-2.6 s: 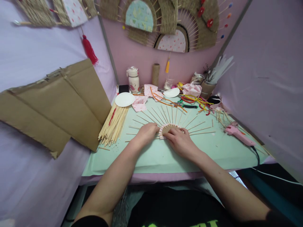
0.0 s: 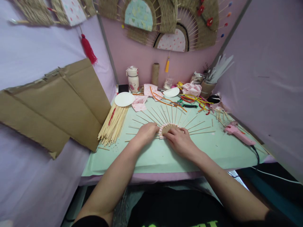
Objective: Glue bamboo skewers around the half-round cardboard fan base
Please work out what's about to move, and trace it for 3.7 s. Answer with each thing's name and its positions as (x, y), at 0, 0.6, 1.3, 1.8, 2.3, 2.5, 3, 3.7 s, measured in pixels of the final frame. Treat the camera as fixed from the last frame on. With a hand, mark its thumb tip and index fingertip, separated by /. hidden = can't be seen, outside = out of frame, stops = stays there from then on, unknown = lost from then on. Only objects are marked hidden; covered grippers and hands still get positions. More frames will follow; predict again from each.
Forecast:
left hand: (156, 132)/(156, 136) (155, 132)/(156, 136) (156, 131)/(156, 135) (155, 130)/(157, 132) (154, 129)/(157, 131) (152, 126)/(154, 127) stops
right hand: (168, 137)/(163, 137) (168, 137)/(163, 136) (168, 137)/(163, 136) (168, 137)/(165, 137) (168, 137)/(164, 136) (168, 137)/(164, 136) (171, 136)/(166, 134) (188, 135)/(184, 131)

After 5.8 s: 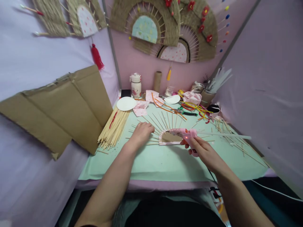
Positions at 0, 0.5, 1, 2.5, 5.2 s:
pink hot glue gun: (188, 136) (179, 136) (173, 136) (174, 136) hidden
left hand: (151, 132)/(153, 133) (147, 128)/(150, 130) (147, 130)/(150, 132) (148, 130)/(150, 133) (199, 139)/(193, 128)
right hand: (188, 136)/(182, 143) (180, 137)/(177, 143) (176, 139)/(175, 145) (177, 138)/(178, 146) (176, 140)/(174, 139)

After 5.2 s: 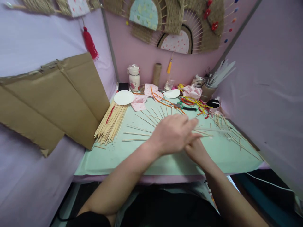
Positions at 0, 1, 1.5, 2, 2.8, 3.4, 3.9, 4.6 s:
pink hot glue gun: hidden (173, 132) (173, 132) (176, 132) (175, 133) (224, 131) (229, 137) (231, 141)
left hand: (200, 134)/(194, 123) (149, 126)/(152, 126) (149, 126)/(152, 128) (148, 126)/(152, 128) (149, 126)/(152, 128) (149, 125)/(153, 128) (150, 126)/(153, 129) (150, 127)/(152, 131)
right hand: (175, 135)/(173, 134) (173, 135)/(171, 131) (173, 135)/(171, 131) (175, 136)/(174, 134) (176, 137)/(174, 135) (221, 133)/(220, 133) (225, 137)/(231, 134) (210, 134)/(215, 126)

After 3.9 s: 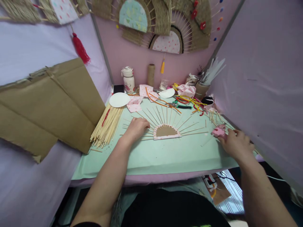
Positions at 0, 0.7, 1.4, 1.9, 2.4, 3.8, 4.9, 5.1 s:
right hand: (219, 133)/(225, 129) (204, 130)/(209, 123) (169, 140)/(164, 135) (165, 140)/(161, 137) (164, 139)/(161, 138) (163, 140)/(161, 138) (162, 135)/(158, 136) (162, 135)/(158, 136)

